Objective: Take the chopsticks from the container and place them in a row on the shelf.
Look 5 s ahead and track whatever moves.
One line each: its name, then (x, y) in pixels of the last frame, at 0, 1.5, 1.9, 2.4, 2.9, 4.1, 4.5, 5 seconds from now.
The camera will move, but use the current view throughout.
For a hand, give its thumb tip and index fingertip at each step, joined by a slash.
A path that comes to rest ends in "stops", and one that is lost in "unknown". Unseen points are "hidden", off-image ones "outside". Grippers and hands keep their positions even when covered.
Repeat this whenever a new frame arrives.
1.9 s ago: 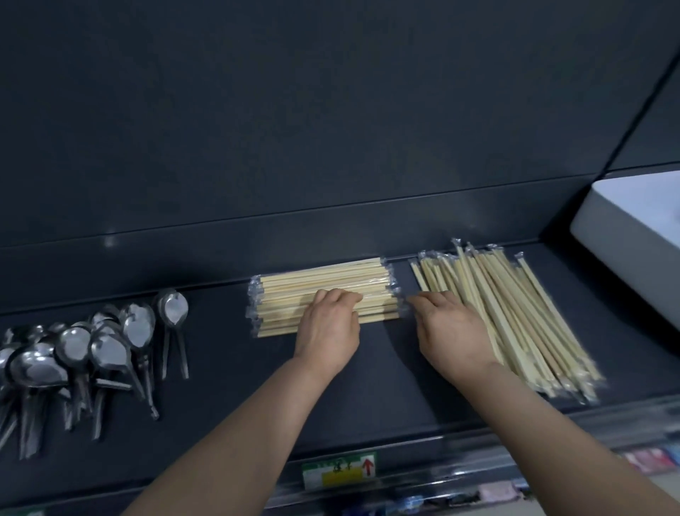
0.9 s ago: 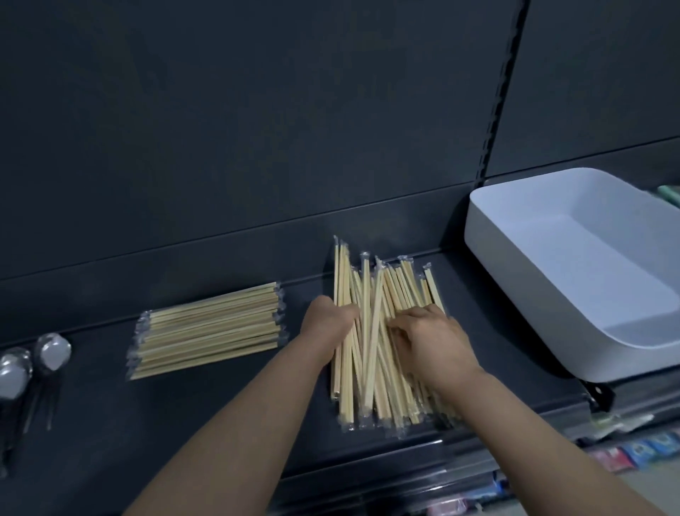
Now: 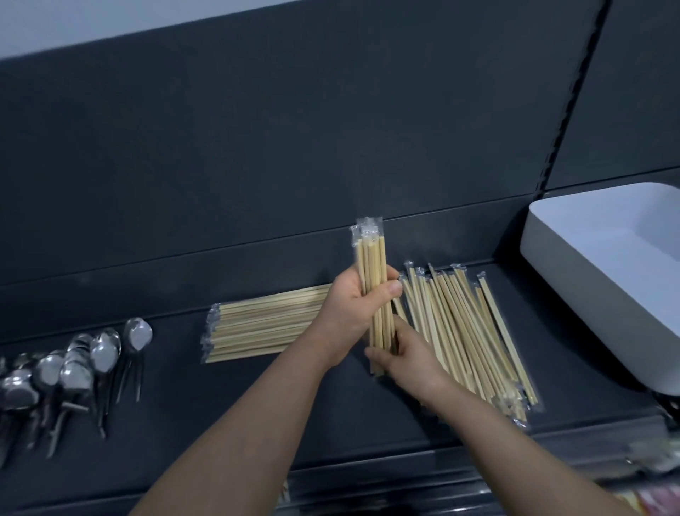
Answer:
bundle of wrapped chopsticks: (374, 298) (258, 364) (266, 361) stops
bundle of wrapped chopsticks: hidden hidden hidden hidden (434, 343) (410, 262) (402, 299) (281, 346)
left hand: (400, 285)/(398, 275) (259, 382)/(249, 341) (263, 373)/(262, 337) (341, 338)/(347, 321) (450, 322)/(425, 333) (433, 268)/(428, 249) (422, 280)/(418, 270) (288, 324)/(279, 320)
right hand: (366, 347)/(367, 329) (277, 378)/(294, 333) (294, 360)/(306, 327) (401, 364)/(388, 337) (469, 346)/(455, 332) (378, 343)/(390, 309) (378, 348)/(380, 322) (327, 391)/(330, 360)

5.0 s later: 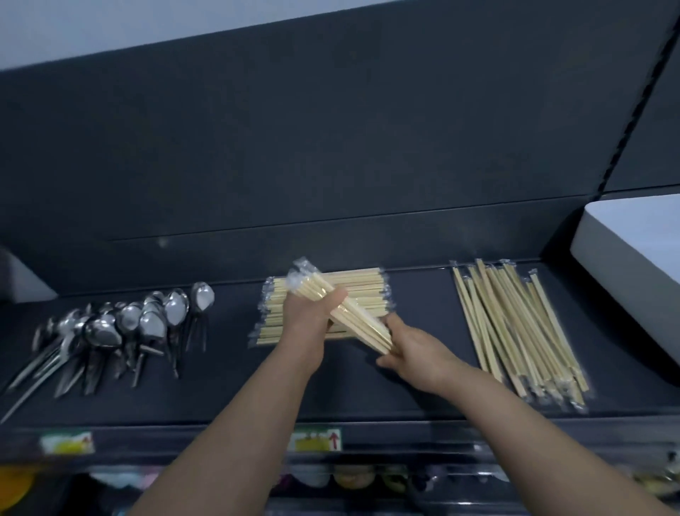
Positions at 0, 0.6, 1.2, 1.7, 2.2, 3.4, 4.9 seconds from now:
bundle of wrapped chopsticks: (342, 309) (301, 364) (301, 361) (307, 356) (310, 348) (329, 352) (329, 352)
bundle of wrapped chopsticks: hidden hidden hidden hidden hidden (502, 329) (485, 270)
left hand: (346, 293)/(337, 289) (287, 375)/(292, 342) (294, 370)/(291, 334) (289, 345)/(259, 315) (289, 342)/(263, 316) (521, 305)/(490, 315) (519, 277)/(510, 264)
right hand: (376, 357)/(380, 330) (324, 384)/(326, 332) (339, 363)/(333, 329) (328, 367)/(358, 306) (332, 357)/(362, 301) (543, 336)/(528, 336) (456, 321)/(462, 283)

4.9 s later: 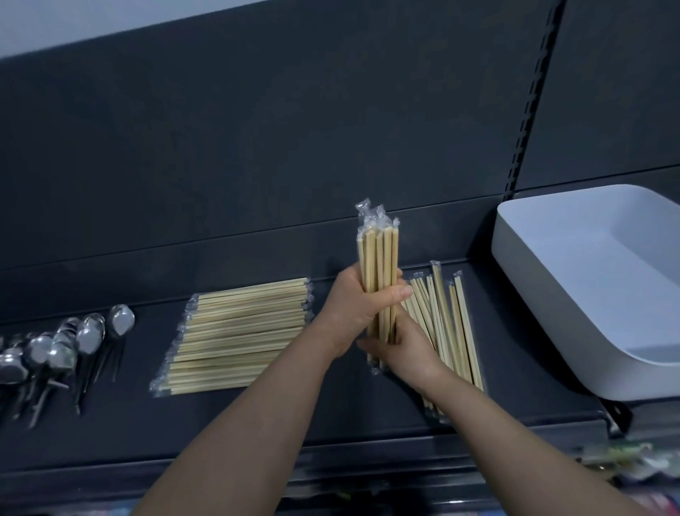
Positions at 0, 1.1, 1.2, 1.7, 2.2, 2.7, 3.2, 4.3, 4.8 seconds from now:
bundle of wrapped chopsticks: (379, 285) (212, 400) (210, 403) (224, 389) (221, 395) (226, 384) (219, 393) stops
bundle of wrapped chopsticks: (446, 335) (446, 335) (446, 335) (446, 335) (446, 335) (446, 335) (446, 335) (424, 340) (417, 245)
left hand: (409, 292)/(402, 279) (154, 389)/(164, 378) (168, 390)/(172, 366) (195, 401)/(204, 355) (200, 407)/(205, 363) (206, 393)/(212, 352) (250, 361)/(266, 340) (441, 326)/(408, 309) (442, 262)/(434, 250)
right hand: (359, 338)/(368, 297) (241, 412)/(245, 367) (237, 416)/(245, 365) (256, 398)/(254, 353) (243, 399)/(254, 355) (250, 390)/(250, 348) (313, 374)/(314, 337) (505, 355)/(468, 324) (400, 327)/(401, 306)

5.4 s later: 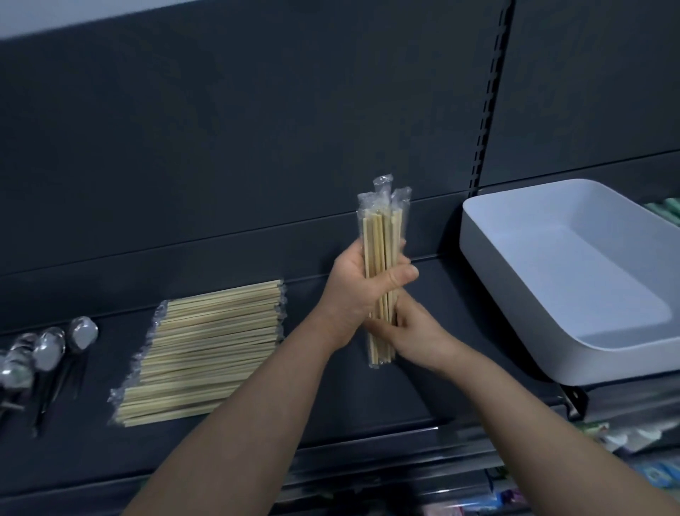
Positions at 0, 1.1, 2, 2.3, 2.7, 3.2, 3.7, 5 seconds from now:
bundle of wrapped chopsticks: (381, 275) (188, 405) (186, 434) (190, 440) stops
left hand: (415, 269)/(403, 249) (130, 383)/(110, 381) (132, 394)/(119, 373) (125, 391)/(116, 371) (141, 368)/(128, 352) (151, 348)/(140, 325) (160, 319)/(147, 307) (111, 374)/(114, 356)
right hand: (361, 318)/(363, 286) (244, 410)/(219, 379) (216, 403)/(260, 357) (224, 388)/(265, 347) (225, 364)/(262, 325) (229, 336)/(250, 308) (237, 313)/(267, 287) (229, 367)/(241, 341)

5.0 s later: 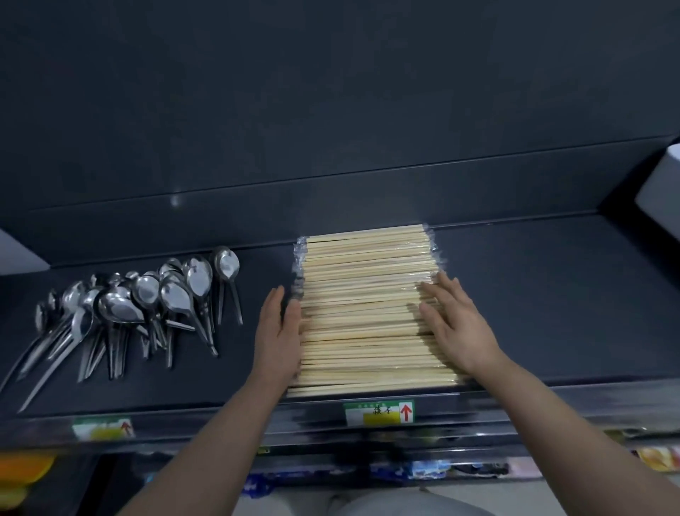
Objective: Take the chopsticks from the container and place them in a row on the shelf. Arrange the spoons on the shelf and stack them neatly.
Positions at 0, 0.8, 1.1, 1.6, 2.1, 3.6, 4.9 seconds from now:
pile of metal spoons: (134, 313) (134, 313) (134, 313) (134, 313) (134, 313) (134, 313) (153, 304)
left hand: (294, 301)/(282, 284) (266, 343)/(264, 336) (266, 348)/(262, 330) (298, 346)/(273, 321) (313, 321)/(281, 295) (283, 317)/(268, 281) (119, 325)/(107, 296)
right hand: (420, 303)/(418, 280) (367, 348)/(368, 314) (413, 346)/(438, 312) (424, 335)/(455, 304) (424, 309)/(449, 279) (324, 314)/(321, 282) (148, 321)/(162, 290)

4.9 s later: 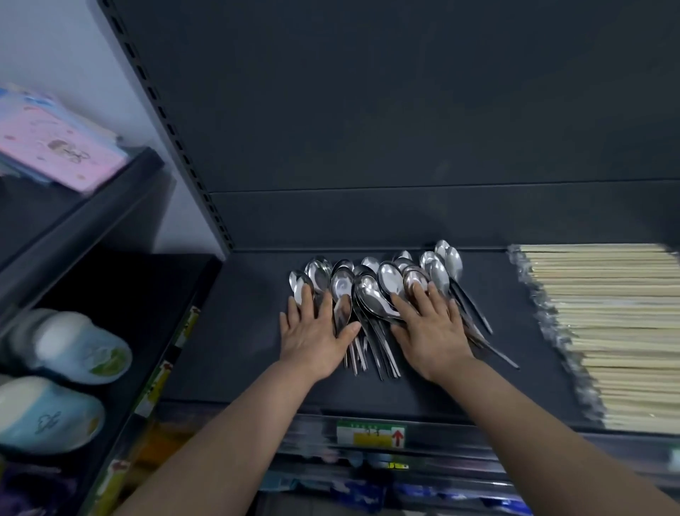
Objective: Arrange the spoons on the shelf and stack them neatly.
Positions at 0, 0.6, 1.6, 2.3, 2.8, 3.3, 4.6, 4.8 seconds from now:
pile of metal spoons: (385, 301) (426, 296) stops
metal spoon: hidden hidden (375, 337) (339, 308) (335, 308) (337, 305) (290, 289) (291, 289)
left hand: (357, 319)/(326, 287) (404, 310)/(366, 281) (381, 297)/(378, 304) (342, 287)/(320, 269) (324, 274)/(323, 286) (323, 276)/(310, 272) (326, 304)/(332, 299) (372, 299)/(372, 291)
right hand: (393, 319)/(394, 287) (433, 314)/(436, 287) (418, 323)/(414, 316) (402, 315)/(397, 308) (360, 309)/(349, 300) (343, 306)/(336, 317) (396, 334)/(385, 314) (454, 345)/(438, 320)

